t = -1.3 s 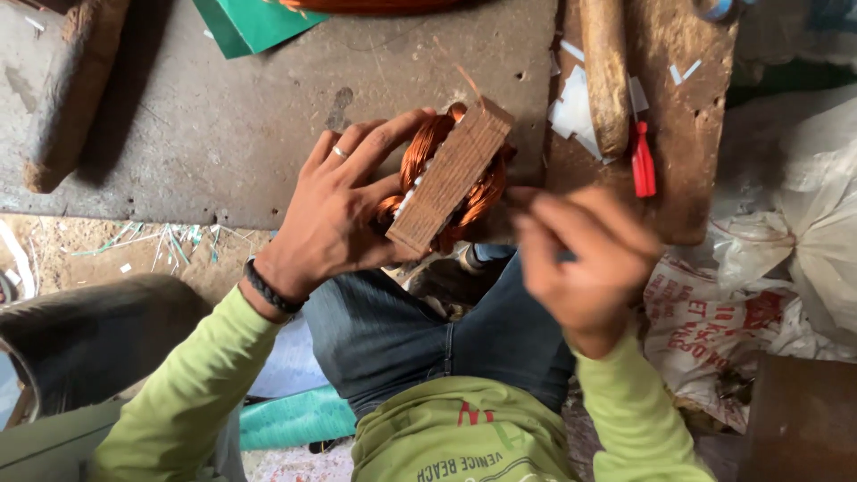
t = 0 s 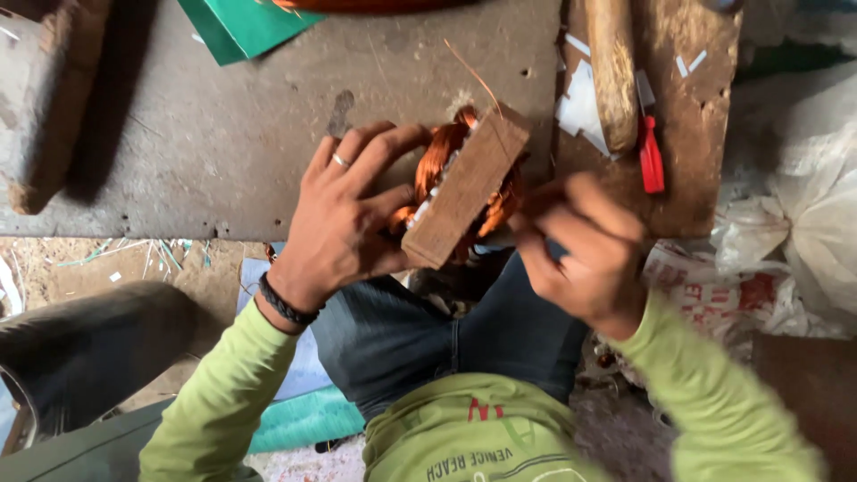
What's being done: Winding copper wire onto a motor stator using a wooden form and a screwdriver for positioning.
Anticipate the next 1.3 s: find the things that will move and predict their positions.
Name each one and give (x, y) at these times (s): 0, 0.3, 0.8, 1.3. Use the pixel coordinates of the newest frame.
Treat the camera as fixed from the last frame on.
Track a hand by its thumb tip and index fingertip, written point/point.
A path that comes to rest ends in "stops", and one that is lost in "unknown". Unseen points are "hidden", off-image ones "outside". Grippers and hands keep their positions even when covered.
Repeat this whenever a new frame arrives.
right hand: (510, 228)/(517, 214) (483, 209)/(532, 104) (476, 216)/(494, 132) (505, 219)/(509, 228)

